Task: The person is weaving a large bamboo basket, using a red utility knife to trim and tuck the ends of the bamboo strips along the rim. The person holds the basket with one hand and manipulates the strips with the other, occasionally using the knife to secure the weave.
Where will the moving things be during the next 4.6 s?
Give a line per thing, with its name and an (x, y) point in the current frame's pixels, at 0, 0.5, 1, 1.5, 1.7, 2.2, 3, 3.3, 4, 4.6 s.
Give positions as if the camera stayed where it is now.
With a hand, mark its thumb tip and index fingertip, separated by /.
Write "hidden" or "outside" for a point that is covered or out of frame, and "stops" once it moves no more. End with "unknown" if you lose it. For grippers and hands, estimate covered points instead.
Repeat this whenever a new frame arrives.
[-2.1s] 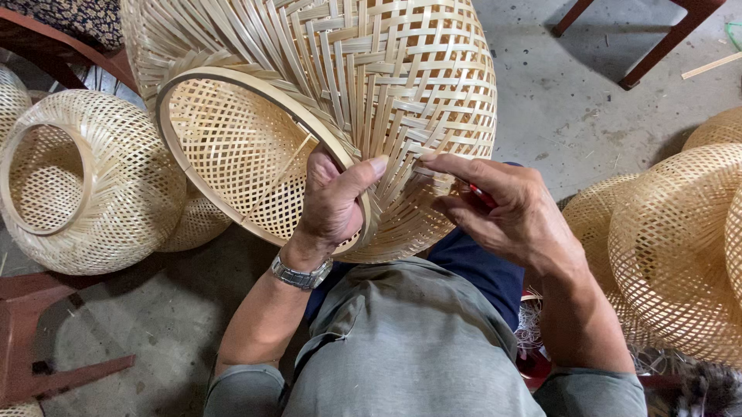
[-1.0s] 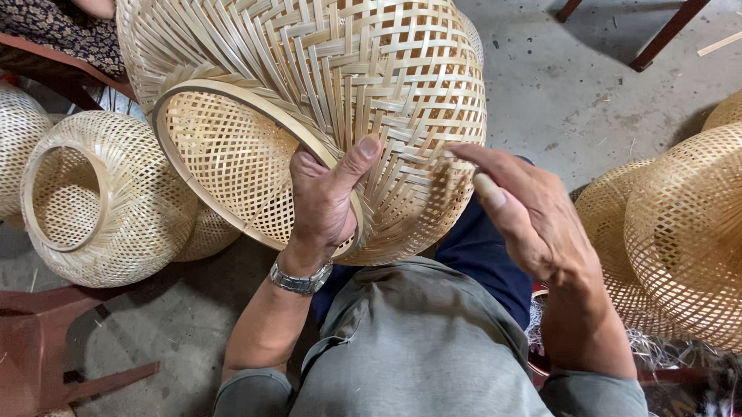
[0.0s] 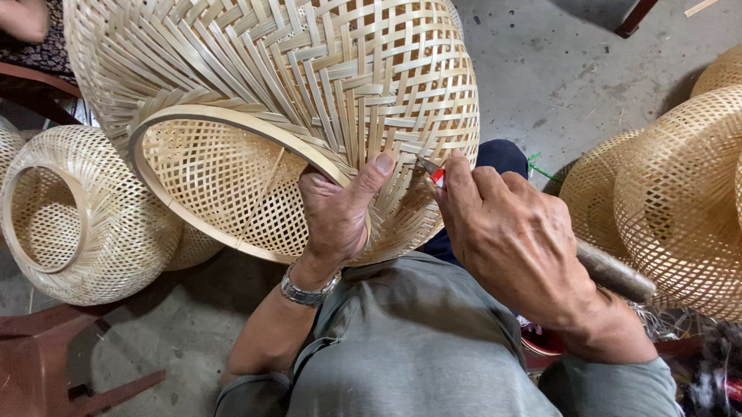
large woven bamboo basket: (281, 116) (270, 115) (261, 115) (267, 111) (261, 114) (252, 117) (240, 119) (246, 120) (240, 126) (243, 126)
left hand: (383, 162)/(379, 145) (385, 166)/(384, 160) (392, 166)/(390, 160) (371, 167)/(369, 170) (371, 163)/(368, 175) (378, 164)/(381, 177) (378, 162)/(379, 167) (384, 181)/(384, 152) (373, 195)/(375, 171) (376, 193)/(376, 169)
right hand: (444, 195)/(457, 156) (440, 194)/(457, 182) (435, 184)/(459, 166) (431, 182)/(447, 143) (443, 180)/(461, 142) (440, 179)/(462, 157) (431, 182)/(431, 126) (442, 190)/(428, 142) (428, 203)/(422, 149) (440, 196)/(429, 162)

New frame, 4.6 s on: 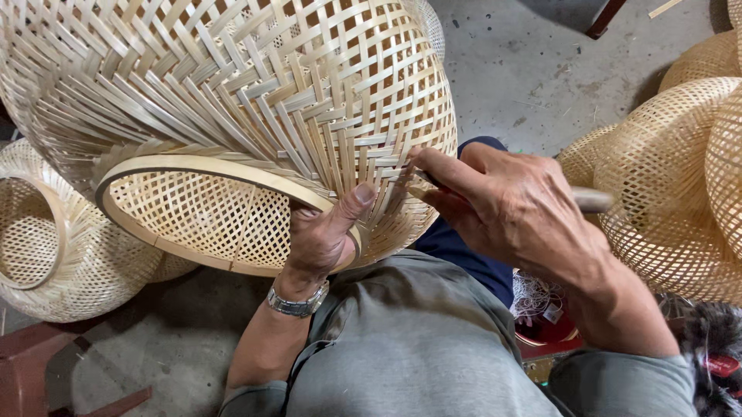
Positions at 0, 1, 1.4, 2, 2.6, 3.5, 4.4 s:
large woven bamboo basket: (234, 130) (260, 121) (261, 123) (273, 122) (277, 120) (270, 130) (246, 142)
red utility knife with long handle: (438, 185) (470, 197) (464, 204) (451, 219) (454, 217) (439, 221) (415, 228)
left hand: (369, 195)/(368, 171) (352, 201)/(347, 162) (347, 199)/(341, 160) (341, 194)/(358, 160) (343, 197)/(341, 158) (348, 197)/(350, 172) (355, 205)/(368, 191)
right hand: (432, 196)/(422, 163) (415, 193)/(423, 164) (416, 197)/(418, 168) (413, 211)/(414, 173) (414, 209)/(414, 173) (432, 198)/(421, 172) (430, 210)/(421, 178)

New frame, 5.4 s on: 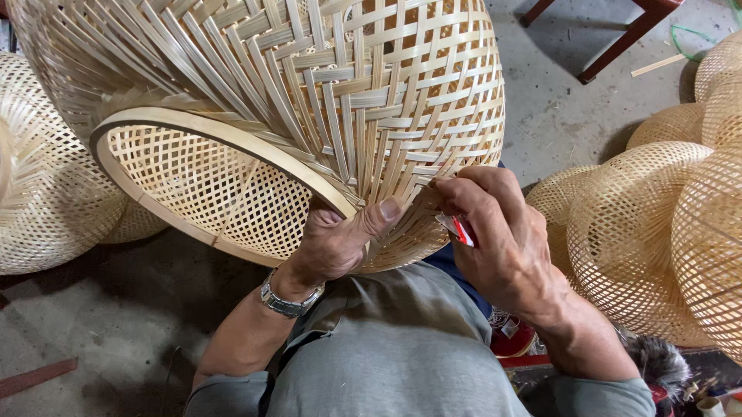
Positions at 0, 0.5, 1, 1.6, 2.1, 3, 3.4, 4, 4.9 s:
large woven bamboo basket: (272, 114) (279, 110) (298, 110) (303, 111) (302, 111) (316, 101) (340, 105) (310, 80) (298, 84)
red utility knife with long handle: (460, 231) (436, 225) (513, 218) (466, 220) (467, 211) (535, 180) (505, 186) (475, 173) (460, 164)
left hand: (388, 213)/(408, 200) (392, 205)/(407, 188) (371, 195)/(379, 179) (374, 174)/(383, 164) (372, 186)/(384, 169) (362, 159)/(363, 152) (386, 106)/(350, 152) (382, 111)/(346, 141) (408, 130)/(383, 165)
right hand: (443, 214)/(446, 179) (448, 201)/(446, 168) (464, 185)/(490, 164) (436, 202)/(437, 169) (433, 200)/(438, 169) (507, 151)/(527, 116) (470, 170)/(499, 126) (467, 177)/(474, 156) (459, 170)/(480, 180)

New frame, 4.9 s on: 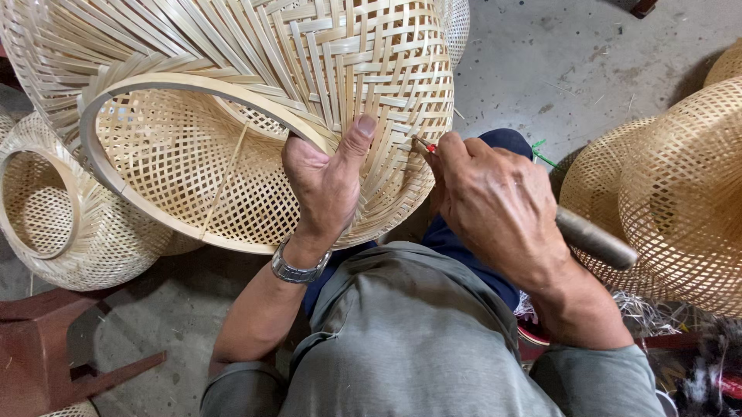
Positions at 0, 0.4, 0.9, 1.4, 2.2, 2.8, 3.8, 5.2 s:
large woven bamboo basket: (243, 98) (239, 94) (237, 97) (238, 98) (242, 96) (241, 100) (238, 100) (283, 121)
red utility knife with long handle: (431, 149) (428, 141) (433, 153) (429, 153) (428, 162) (423, 160) (441, 166) (446, 196)
left hand: (364, 124)/(350, 163) (361, 121)/(351, 150) (339, 117)/(327, 98) (349, 127)/(344, 128) (349, 126)/(317, 165) (358, 128)/(348, 153) (338, 132)/(332, 146) (315, 173)/(314, 149)
right hand: (430, 157)/(457, 163) (458, 139)/(469, 136) (429, 167)/(437, 124) (430, 163)/(438, 140) (430, 169)/(429, 155) (422, 168)/(449, 176) (430, 178)/(438, 153) (432, 191)/(433, 132)

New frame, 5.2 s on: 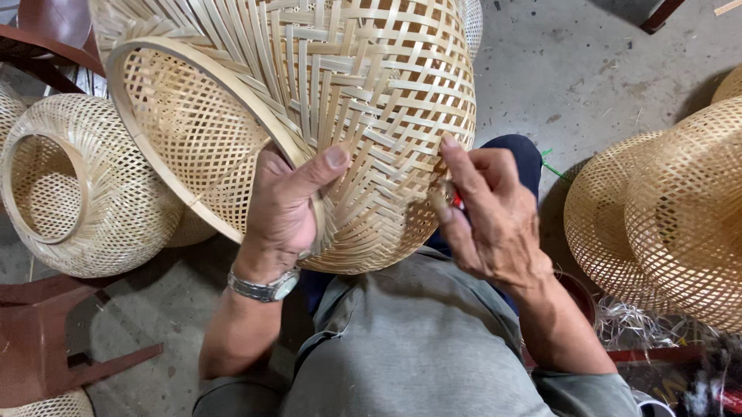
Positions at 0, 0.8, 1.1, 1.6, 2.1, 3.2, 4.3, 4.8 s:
large woven bamboo basket: (296, 116) (293, 123) (295, 122) (292, 124) (291, 129) stops
red utility knife with long handle: (457, 199) (445, 233) (451, 233) (442, 231) (435, 234) (435, 240) (460, 222) (499, 209)
left hand: (325, 170)/(325, 146) (313, 158)/(325, 132) (318, 168)/(326, 134) (325, 169)/(333, 138) (326, 170)/(344, 150) (335, 176)/(357, 155) (307, 135)/(321, 172) (384, 163)/(394, 159)
right hand: (442, 193)/(447, 134) (410, 226)/(418, 179) (412, 221)/(416, 181) (429, 200)/(421, 178) (436, 196)/(421, 177) (435, 192)/(428, 178) (438, 193)/(435, 174) (460, 191)/(470, 176)

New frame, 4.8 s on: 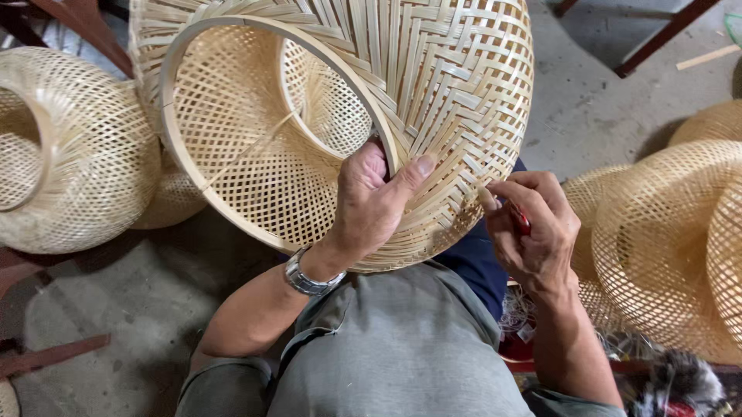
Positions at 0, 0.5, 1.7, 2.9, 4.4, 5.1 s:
large woven bamboo basket: (336, 116) (354, 114) (390, 127) (384, 114) stops
red utility knife with long handle: (521, 218) (539, 227) (514, 164) (561, 192) (522, 233) (510, 228)
left hand: (426, 160)/(433, 158) (453, 157)/(459, 156) (471, 168)/(495, 139) (462, 126)/(467, 116) (450, 151)/(444, 159) (448, 159)/(451, 150)
right hand: (483, 197)/(496, 184) (505, 207)/(521, 183) (498, 173)/(483, 132) (532, 167)/(550, 139) (498, 200)/(514, 190) (487, 212)/(509, 184)

